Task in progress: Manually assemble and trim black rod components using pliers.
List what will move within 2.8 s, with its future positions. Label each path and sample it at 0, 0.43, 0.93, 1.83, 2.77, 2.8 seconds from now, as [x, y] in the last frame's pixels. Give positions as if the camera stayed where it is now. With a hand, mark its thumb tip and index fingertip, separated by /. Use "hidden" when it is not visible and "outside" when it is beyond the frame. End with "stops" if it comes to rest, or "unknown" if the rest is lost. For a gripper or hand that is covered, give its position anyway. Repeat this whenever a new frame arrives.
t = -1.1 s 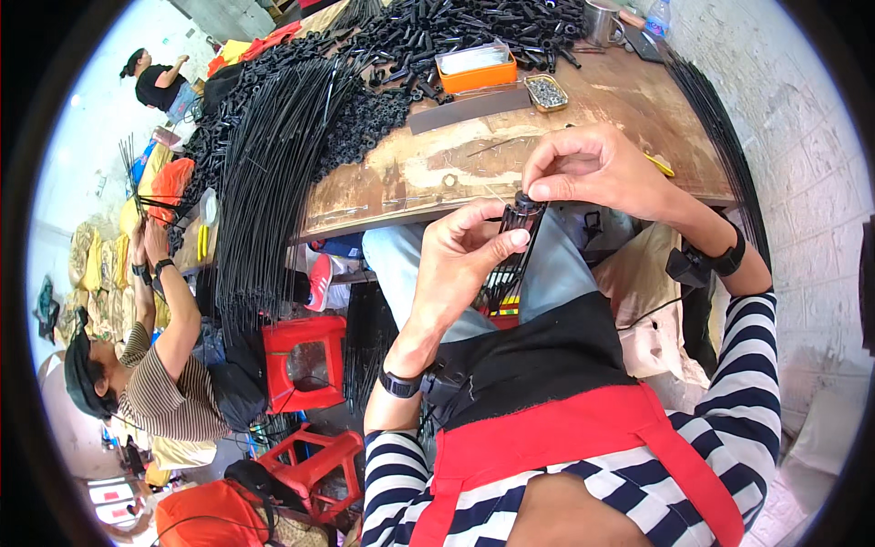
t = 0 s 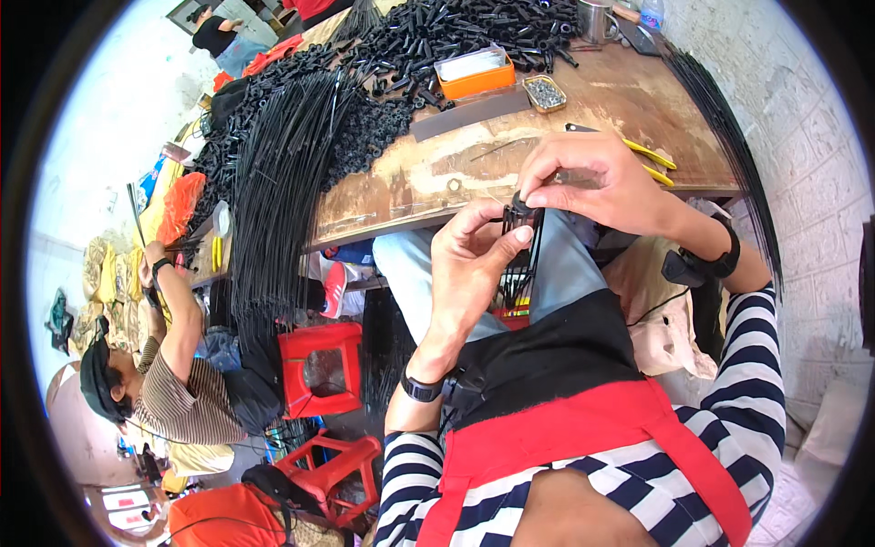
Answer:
black rod bundle with plastic hub: [518, 252] [565, 242] [578, 237] [453, 227] [434, 192] [439, 187]
left hand: [530, 233]/[522, 214] [567, 223]/[568, 206] [585, 215]/[583, 205] [446, 199]/[413, 171] [457, 184]/[449, 157] [459, 186]/[453, 159]
right hand: [539, 207]/[536, 194] [597, 209]/[592, 184] [602, 206]/[593, 183] [461, 243]/[461, 236] [597, 180]/[607, 159] [611, 172]/[623, 147]

